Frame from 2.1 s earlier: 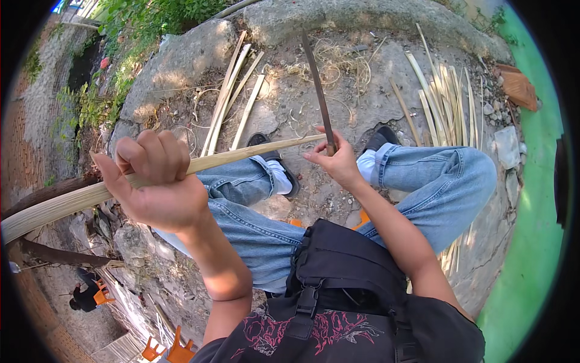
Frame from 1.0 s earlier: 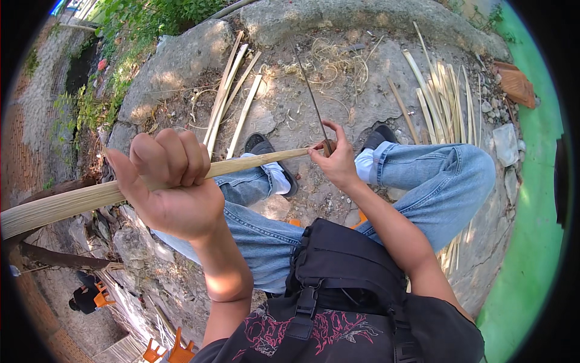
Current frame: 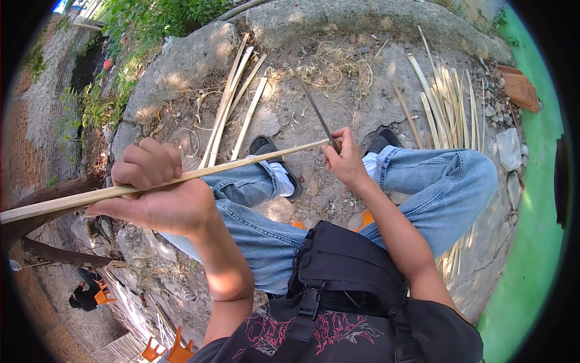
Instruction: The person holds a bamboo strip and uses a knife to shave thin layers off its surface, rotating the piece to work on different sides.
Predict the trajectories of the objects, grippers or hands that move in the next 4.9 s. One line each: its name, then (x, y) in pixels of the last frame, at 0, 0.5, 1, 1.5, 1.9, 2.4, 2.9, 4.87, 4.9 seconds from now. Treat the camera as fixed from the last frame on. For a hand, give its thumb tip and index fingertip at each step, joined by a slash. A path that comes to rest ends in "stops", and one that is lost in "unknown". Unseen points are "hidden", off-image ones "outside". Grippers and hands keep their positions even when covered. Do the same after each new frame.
long bamboo strip: (188, 175) (187, 168) (182, 167) (187, 162) (190, 159) (184, 161) (177, 156) stops
long knife with wooden handle: (320, 117) (294, 125) (265, 139) (259, 154) (275, 149) (258, 149) (284, 144) (264, 140) (274, 144)
left hand: (89, 213)/(144, 184) (88, 228)/(143, 192) (88, 237)/(137, 192) (84, 234)/(136, 186) (86, 234)/(141, 186) (84, 231)/(135, 185) (80, 218)/(131, 176) (85, 233)/(131, 187) (84, 232)/(131, 187)
right hand: (326, 145)/(336, 138) (321, 150)/(323, 149) (307, 177)/(295, 166) (304, 184)/(292, 175) (309, 179)/(297, 171) (306, 175)/(297, 166) (312, 168)/(308, 161) (303, 171)/(293, 165) (302, 170)/(294, 164)

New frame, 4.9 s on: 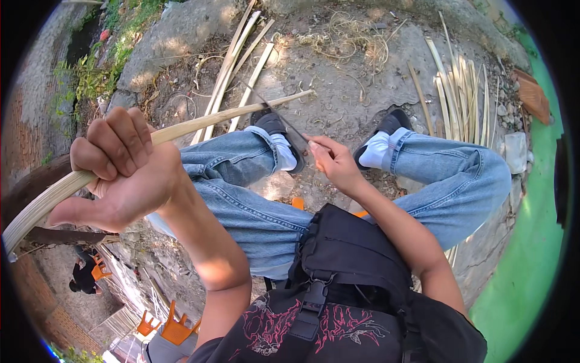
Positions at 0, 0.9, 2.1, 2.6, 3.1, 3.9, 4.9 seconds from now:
long bamboo strip: (160, 136) (160, 140) (139, 131) (188, 118) (187, 114) (169, 118) (183, 123)
long knife with wooden handle: (277, 115) (286, 119) (269, 104) (262, 116) (263, 113) (277, 116) (282, 116)
left hand: (57, 234)/(105, 173) (55, 231)/(104, 174) (76, 170)/(123, 124) (80, 180)/(138, 142) (76, 175)/(133, 139) (77, 120)/(120, 134) (92, 133)/(131, 158)
right hand: (308, 146)/(298, 139) (310, 143)/(304, 133) (312, 143)/(300, 133) (305, 153)/(293, 143) (310, 147)/(301, 138) (310, 140)/(303, 130) (315, 135)/(309, 131)

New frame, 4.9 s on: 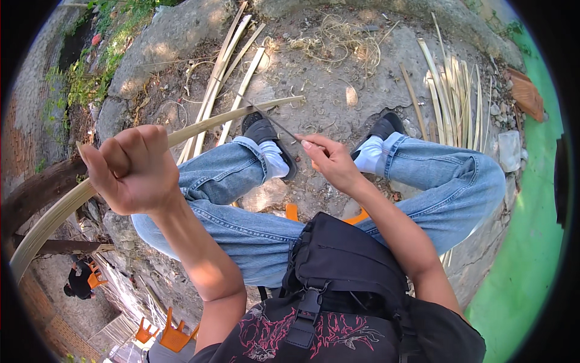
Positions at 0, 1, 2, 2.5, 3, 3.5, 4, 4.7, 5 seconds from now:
long bamboo strip: (174, 138) (168, 126) (165, 131) (174, 127) (160, 124) (151, 139) (151, 136) (150, 143) (148, 147)
long knife with wooden handle: (276, 123) (286, 111) (279, 112) (321, 120) (305, 113) (281, 116) (286, 116) (318, 109) (317, 110)
left hand: (82, 152)/(123, 175) (70, 196)/(120, 156) (63, 194)/(115, 164) (66, 186)/(116, 157) (60, 179)/(111, 150) (75, 177)/(112, 148) (72, 174)/(106, 152) (83, 178)/(110, 158) (86, 181)/(110, 163)
right hand: (310, 142)/(304, 138) (315, 134)/(312, 130) (315, 133)/(309, 130) (329, 133)/(326, 131) (324, 130)/(322, 129) (304, 135)/(301, 128) (316, 133)/(315, 130) (328, 131)/(328, 129) (330, 126)/(328, 123)

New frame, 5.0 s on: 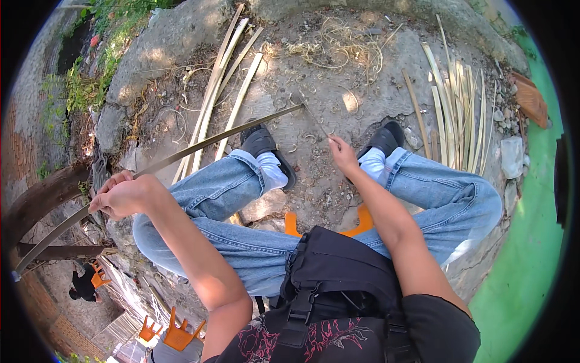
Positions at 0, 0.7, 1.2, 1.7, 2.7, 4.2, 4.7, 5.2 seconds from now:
long bamboo strip: (143, 172) (138, 167) (146, 161) (140, 163) (141, 173) (156, 179) (159, 171) (162, 172)
long knife with wooden handle: (314, 119) (261, 128) (305, 115) (310, 118) (265, 127) (267, 134) (258, 132) (282, 126)
left hand: (87, 210)/(108, 190) (90, 196)/(103, 187) (80, 196)/(106, 188) (78, 193)/(106, 187) (86, 211)/(107, 187) (75, 198)/(119, 199) (73, 189)/(115, 195) (79, 183)/(117, 195)
right hand: (328, 135)/(326, 132) (293, 145)/(288, 138) (313, 136)/(310, 131) (324, 132)/(325, 135) (290, 150)/(290, 142) (296, 158)/(291, 151) (298, 156)/(292, 146) (303, 150)/(300, 141)

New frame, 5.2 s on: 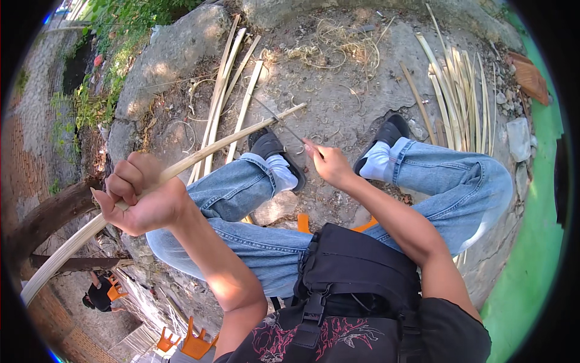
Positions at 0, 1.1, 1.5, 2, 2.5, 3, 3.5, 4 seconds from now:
long bamboo strip: (169, 172) (177, 173) (176, 172) (175, 168) (162, 171) (159, 170) (155, 168) (153, 176)
long knife with wooden handle: (285, 126) (275, 129) (267, 132) (284, 123) (291, 121) (306, 125) (318, 125) (314, 125)
left hand: (90, 184)/(127, 196) (104, 193)/(136, 202) (102, 194)/(133, 203) (103, 189)/(132, 200) (80, 190)/(124, 189) (80, 192)/(123, 186) (84, 210)/(121, 188) (88, 217)/(121, 193)
right hand: (307, 147)/(304, 140) (298, 145)/(293, 138) (296, 145)/(292, 139) (311, 140)/(308, 135) (310, 138)/(308, 134) (320, 140)/(319, 133) (330, 141)/(331, 135) (325, 140)/(324, 136)

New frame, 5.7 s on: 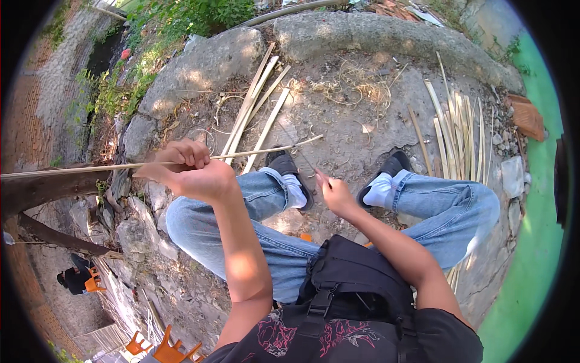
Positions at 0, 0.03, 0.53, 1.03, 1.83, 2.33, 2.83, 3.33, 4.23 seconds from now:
long bamboo strip: (179, 162) (184, 159) (164, 153) (164, 135) (222, 72) (226, 70) (225, 73) (251, 73) (390, 98)
long knife with wooden handle: (301, 152) (316, 153) (322, 153) (339, 118) (337, 108) (338, 108) (336, 111) (343, 102) (437, 73)
left hand: (135, 175)/(182, 164) (137, 173)/(183, 163) (134, 173)/(180, 156) (146, 141)/(170, 132) (225, 84)/(231, 72) (239, 78)/(252, 66) (238, 79)/(244, 66) (261, 81)/(261, 62) (371, 181)/(364, 170)
right hand: (315, 178)/(313, 170) (323, 175)/(321, 168) (333, 173)/(334, 166) (342, 155)/(354, 133) (343, 156)/(352, 133) (344, 154)/(352, 132) (342, 156)/(350, 133) (343, 155)/(359, 126) (391, 110)/(413, 92)

